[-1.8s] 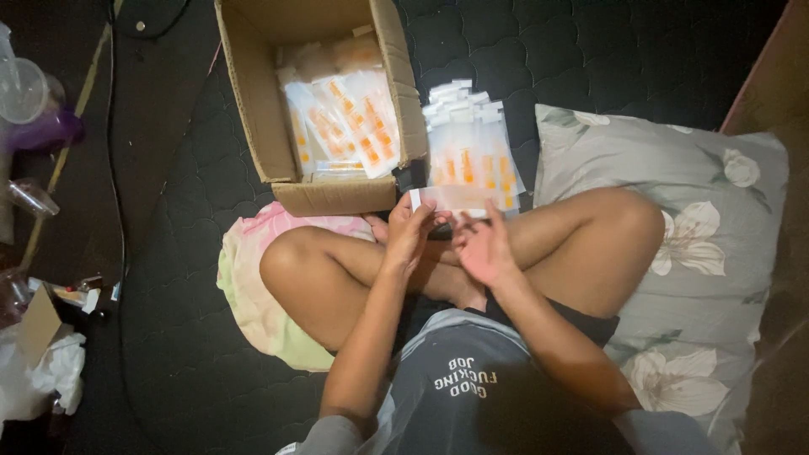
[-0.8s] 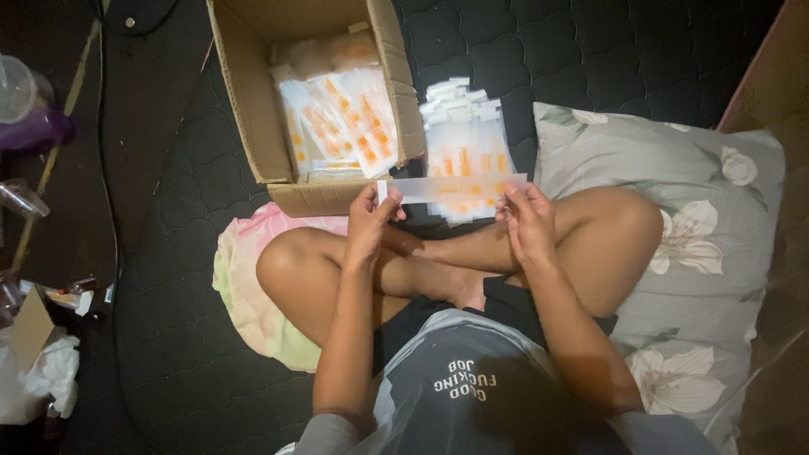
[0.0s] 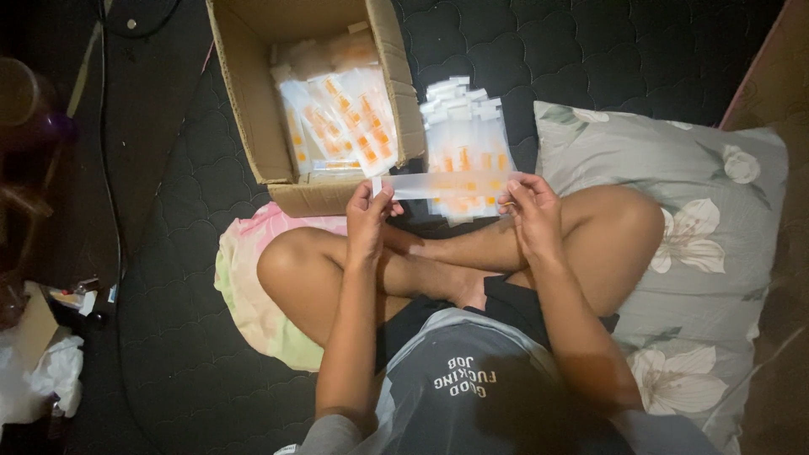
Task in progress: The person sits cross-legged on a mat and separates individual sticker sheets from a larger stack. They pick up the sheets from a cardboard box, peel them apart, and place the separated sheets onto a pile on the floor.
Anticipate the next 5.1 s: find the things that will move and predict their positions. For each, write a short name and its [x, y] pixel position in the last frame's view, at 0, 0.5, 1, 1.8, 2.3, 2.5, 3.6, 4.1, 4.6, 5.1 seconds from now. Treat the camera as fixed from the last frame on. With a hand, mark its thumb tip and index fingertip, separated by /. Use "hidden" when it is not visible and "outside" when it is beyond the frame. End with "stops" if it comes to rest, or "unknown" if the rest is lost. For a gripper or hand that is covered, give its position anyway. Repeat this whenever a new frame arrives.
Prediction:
translucent sticker sheet with orange print: [447, 186] [447, 185] [447, 185] [484, 198] [480, 231] [475, 208] [463, 190] [465, 189] [459, 193] [476, 209]
left hand: [389, 188]/[388, 187] [388, 187]/[386, 186] [388, 187]/[385, 188] [438, 233]/[436, 228] [470, 180]/[471, 182] [461, 169]/[464, 174] [453, 124]/[455, 126] [455, 124]/[457, 127] [446, 126]/[446, 130] [465, 175]/[465, 178]
right hand: [513, 184]/[514, 178] [513, 183]/[512, 177] [513, 182]/[515, 178] [538, 162]/[539, 156] [479, 184]/[499, 154] [476, 188]/[492, 157] [473, 238]/[471, 225] [475, 239]/[471, 226] [471, 241]/[469, 234] [489, 219]/[491, 212]

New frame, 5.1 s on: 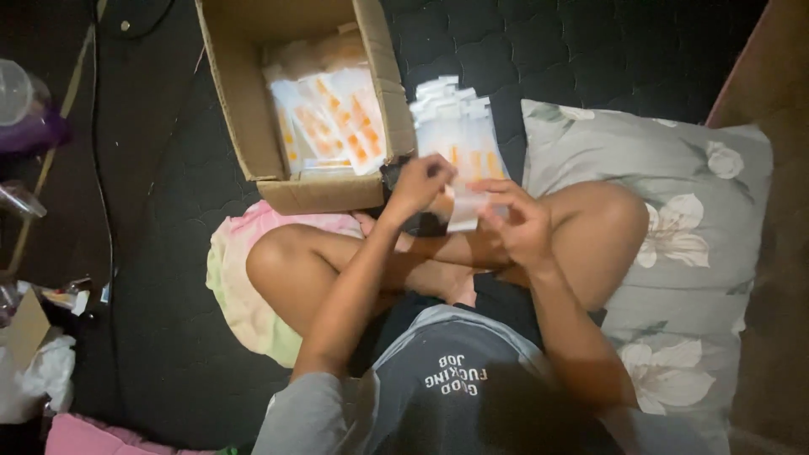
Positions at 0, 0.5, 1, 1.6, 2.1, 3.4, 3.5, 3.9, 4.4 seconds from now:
translucent sticker sheet with orange print: [465, 202] [467, 192] [453, 161] [457, 157] [460, 168] [438, 162] hidden hidden hidden
left hand: [454, 170]/[455, 173] [456, 150]/[456, 150] [438, 115]/[439, 119] [444, 112]/[447, 115] [450, 120]/[450, 125] [445, 143]/[419, 103] [457, 149]/[427, 105] [338, 125]/[346, 125] [319, 146]/[329, 129]
right hand: [476, 211]/[478, 203] [474, 175]/[467, 165] [464, 209]/[460, 202] [473, 228]/[466, 222] [474, 239]/[469, 232] [453, 218]/[462, 199] [457, 207]/[467, 190] [352, 126]/[344, 114] [333, 114]/[343, 91]

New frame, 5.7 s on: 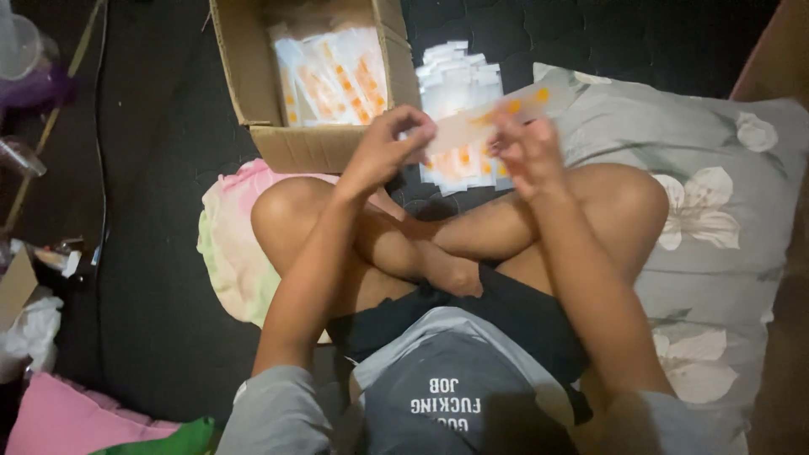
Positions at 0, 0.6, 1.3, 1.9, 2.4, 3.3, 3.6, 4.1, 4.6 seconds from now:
translucent sticker sheet with orange print: [493, 118] [474, 135] [457, 121] [461, 119] [458, 120] [475, 138] [474, 143] [456, 148] [449, 150]
left hand: [432, 129]/[432, 125] [417, 142]/[417, 134] [398, 114]/[401, 112] [399, 117]/[403, 116] [399, 117]/[402, 115] [477, 121]/[479, 121] [473, 113]/[480, 115] [448, 80]/[459, 84] [437, 86]/[448, 88]
right hand: [499, 117]/[506, 111] [475, 126]/[479, 126] [529, 114]/[531, 111] [528, 112]/[530, 109] [529, 111]/[529, 109] [491, 125]/[499, 98] [490, 126]/[499, 98] [456, 154]/[460, 152] [447, 197]/[445, 190]

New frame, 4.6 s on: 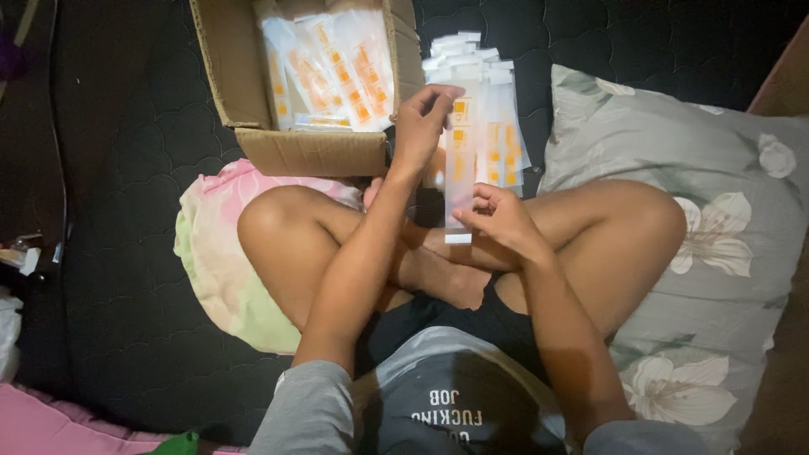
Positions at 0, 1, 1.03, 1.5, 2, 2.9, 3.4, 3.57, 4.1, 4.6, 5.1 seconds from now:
translucent sticker sheet with orange print: [460, 164] [462, 167] [462, 167] [470, 138] [541, 164] [497, 140] [500, 139] [500, 140] [500, 140] [516, 152] [477, 174]
left hand: [451, 93]/[463, 95] [452, 97]/[460, 94] [453, 96]/[461, 94] [409, 99]/[410, 98] [477, 179]/[476, 172] [413, 143]/[417, 141] [416, 142]/[420, 140] [415, 142]/[419, 140] [415, 143]/[419, 141] [434, 175]/[437, 178] [476, 151]/[473, 151]
right hand: [455, 214]/[453, 205] [455, 217]/[454, 206] [455, 217]/[454, 206] [506, 176]/[513, 170] [479, 163]/[485, 160] [542, 141]/[551, 146] [545, 140]/[555, 146] [546, 141]/[555, 146] [546, 142]/[556, 147] [563, 134]/[571, 131] [482, 159]/[488, 148]

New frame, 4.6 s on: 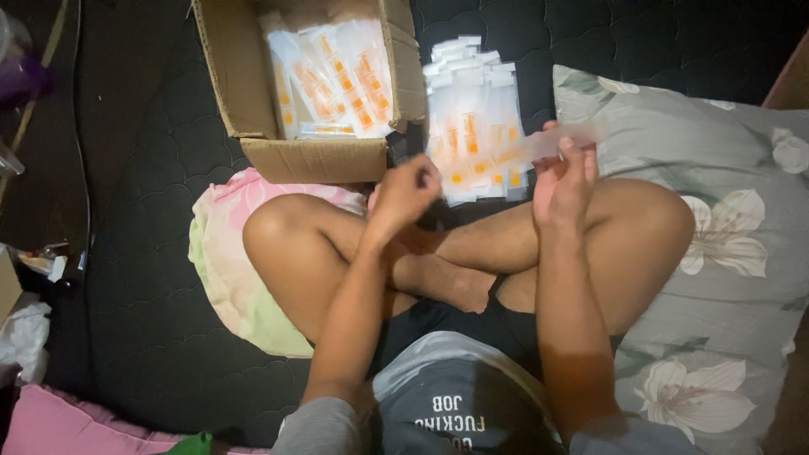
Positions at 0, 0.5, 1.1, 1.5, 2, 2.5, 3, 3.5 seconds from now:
translucent sticker sheet with orange print: [518, 154] [479, 177] [471, 132] [468, 139] [467, 139] [467, 139] [467, 140] [483, 159]
left hand: [437, 179]/[440, 182] [477, 154]/[474, 154] [459, 84]/[458, 96] [459, 92]/[460, 100] [457, 91]/[457, 103] [457, 92]/[458, 103] [454, 93]/[456, 101] [465, 139]/[462, 142]
right hand: [565, 135]/[574, 132] [484, 161]/[490, 151] [470, 207]/[478, 199] [466, 216]/[475, 209] [465, 216]/[474, 212] [463, 217]/[469, 216] [464, 216]/[474, 219] [495, 191]/[495, 185]

